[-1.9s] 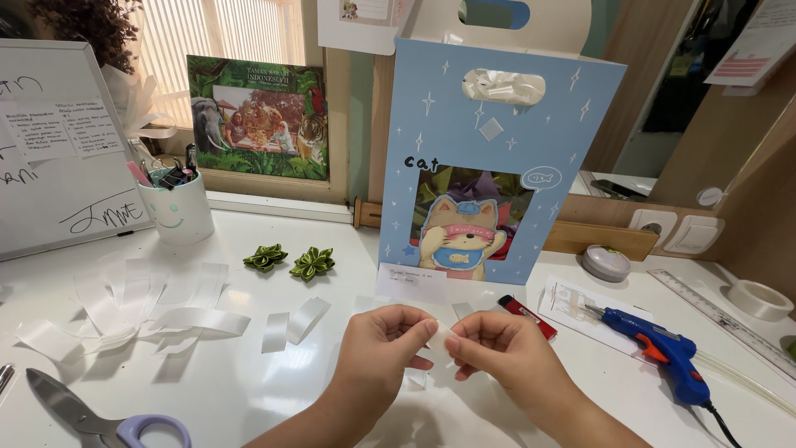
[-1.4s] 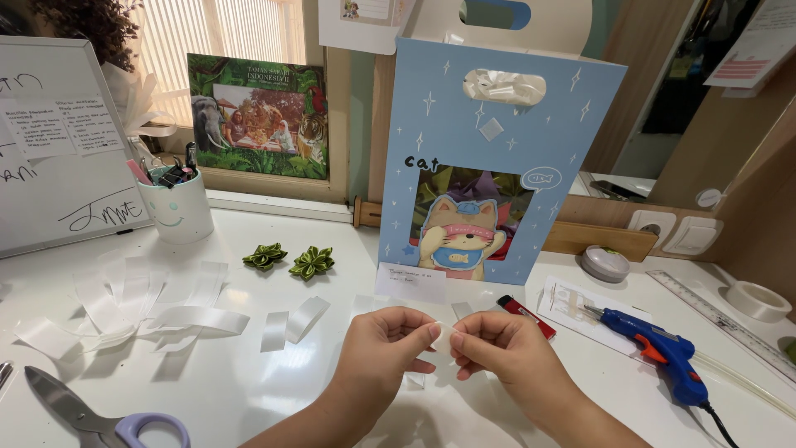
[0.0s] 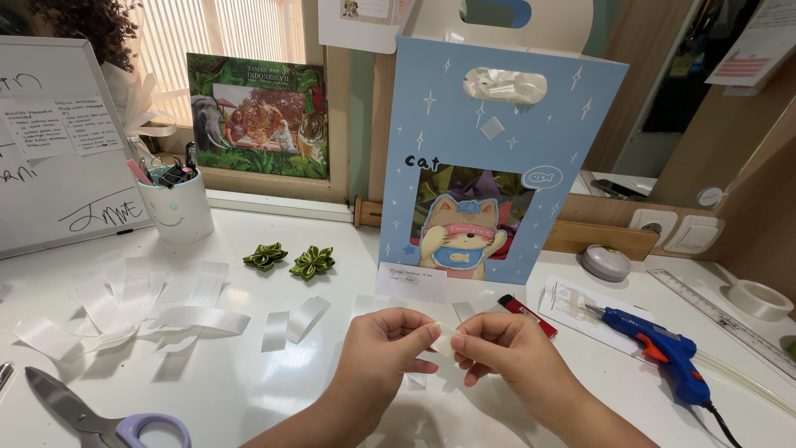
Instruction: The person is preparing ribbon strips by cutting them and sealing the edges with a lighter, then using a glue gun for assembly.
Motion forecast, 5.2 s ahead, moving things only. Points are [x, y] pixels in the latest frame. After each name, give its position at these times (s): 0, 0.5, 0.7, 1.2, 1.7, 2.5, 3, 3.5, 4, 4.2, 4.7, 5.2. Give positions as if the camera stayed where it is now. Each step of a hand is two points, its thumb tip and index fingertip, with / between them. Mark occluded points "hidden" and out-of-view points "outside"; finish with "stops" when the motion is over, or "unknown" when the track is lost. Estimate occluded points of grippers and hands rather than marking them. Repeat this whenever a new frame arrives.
red lighter: [527, 315] [524, 313] [523, 312] [521, 318] [539, 298] [495, 332] [502, 317] stops
folded white ribbon petal: [445, 339] [447, 338] [448, 342] [453, 348] [450, 347] [450, 362] [446, 326] stops
left hand: [437, 326]/[439, 337] [442, 337]/[448, 342] [441, 339]/[449, 345] [444, 343]/[450, 348] [444, 338]/[448, 344] [453, 353]/[455, 361] [450, 324]/[449, 337] [447, 324]/[447, 334] [448, 330]/[445, 347] [448, 336]/[443, 348] [447, 340]/[437, 349] [448, 329]/[445, 328]
right hand: [453, 337]/[452, 353] [493, 318]/[487, 314] [513, 314]/[521, 292] [526, 338]/[520, 321] [540, 305]/[532, 315] [455, 354]/[464, 363] [458, 324]/[466, 335] [455, 325]/[459, 335] [456, 325]/[460, 335] [456, 326]/[460, 338] stops

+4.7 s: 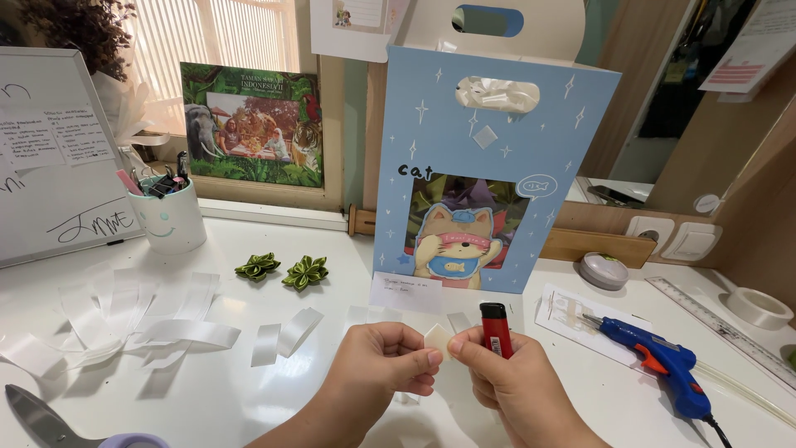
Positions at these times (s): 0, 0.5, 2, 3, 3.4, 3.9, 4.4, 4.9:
red lighter: [496, 333] [495, 334] [492, 339] [485, 344] [499, 349] [489, 360] [483, 359] [479, 361]
folded white ribbon petal: [438, 340] [437, 341] [436, 353] [443, 359] [444, 362] stops
left hand: [442, 353]/[432, 362] [443, 342]/[440, 340] [441, 341]/[442, 350] [444, 342]/[449, 352] [444, 343]/[449, 355] [446, 346]/[449, 359] stops
right hand: [450, 340]/[460, 352] [447, 339]/[455, 355] [447, 344]/[455, 358] [472, 331]/[465, 342] [502, 303]/[486, 372] [489, 345]/[502, 384] [483, 351]/[499, 385] [481, 356]/[500, 386]

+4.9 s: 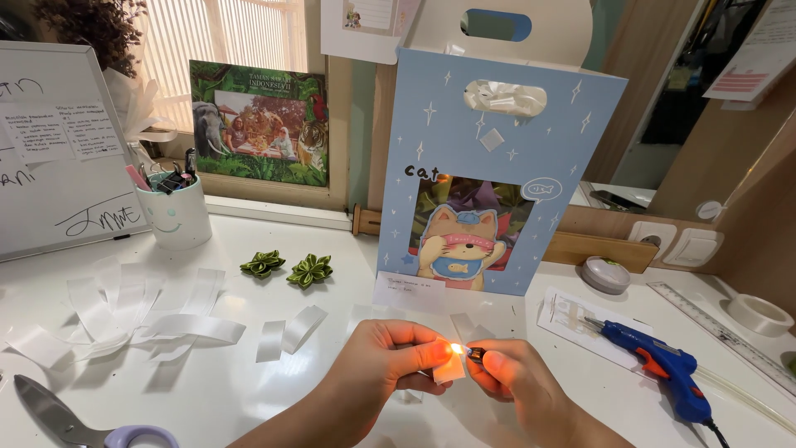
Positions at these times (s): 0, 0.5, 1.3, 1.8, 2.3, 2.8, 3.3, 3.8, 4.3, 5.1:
red lighter: [481, 361] [481, 362] [478, 364] [479, 365] [487, 361] [494, 358] [501, 342] [507, 338] [498, 341] [500, 334]
folded white ribbon petal: [449, 365] [448, 364] [448, 364] [448, 364] [448, 364] [448, 364] [444, 365] [442, 361] [441, 359] [443, 348]
left hand: [451, 345]/[457, 358] [448, 345]/[454, 358] [449, 350]/[455, 362] [449, 346]/[454, 358] [450, 348]/[452, 361] [448, 348]/[452, 360] [448, 348]/[451, 359] [443, 342]/[443, 354] [442, 341]/[445, 338] [445, 349]/[440, 343]
right hand: [484, 356]/[502, 386] [484, 356]/[498, 388] [479, 358]/[496, 386] [480, 359]/[496, 389] [484, 353]/[493, 389] [492, 348]/[493, 384] [452, 352]/[464, 368] [459, 349]/[470, 360] [451, 351]/[459, 363] [454, 348]/[462, 354]

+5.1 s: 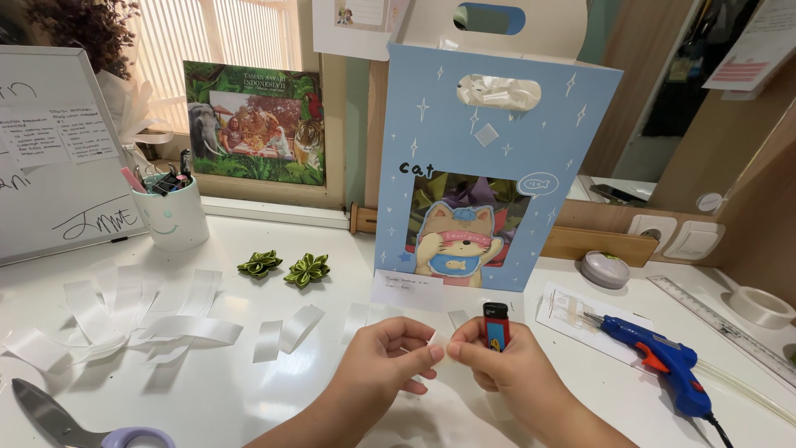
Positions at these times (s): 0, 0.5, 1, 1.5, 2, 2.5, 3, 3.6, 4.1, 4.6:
red lighter: [496, 331] [487, 334] [477, 341] [495, 326] [533, 318] [528, 319] [534, 327] [542, 338] stops
folded white ribbon petal: [439, 346] [432, 342] [426, 353] [420, 433] [417, 437] [415, 422] stops
white ribbon strip: hidden hidden hidden hidden [384, 328] [384, 328] [384, 328] [389, 328] [383, 319] [430, 334]
left hand: [441, 348]/[436, 342] [434, 346]/[427, 352] [426, 328]/[426, 334] [389, 332]/[393, 332] [404, 447]/[425, 447] [361, 322]/[370, 316] [396, 327]/[374, 308] [357, 341]/[376, 339] [361, 319]/[368, 329] [425, 331]/[434, 331]
right hand: [450, 346]/[459, 352] [442, 350]/[447, 347] [436, 362]/[448, 363] [462, 341]/[462, 343] [520, 320]/[535, 332] [516, 315]/[514, 297] [493, 325]/[479, 314] [487, 363]/[460, 366] [471, 338]/[457, 312] [453, 310]/[446, 344]

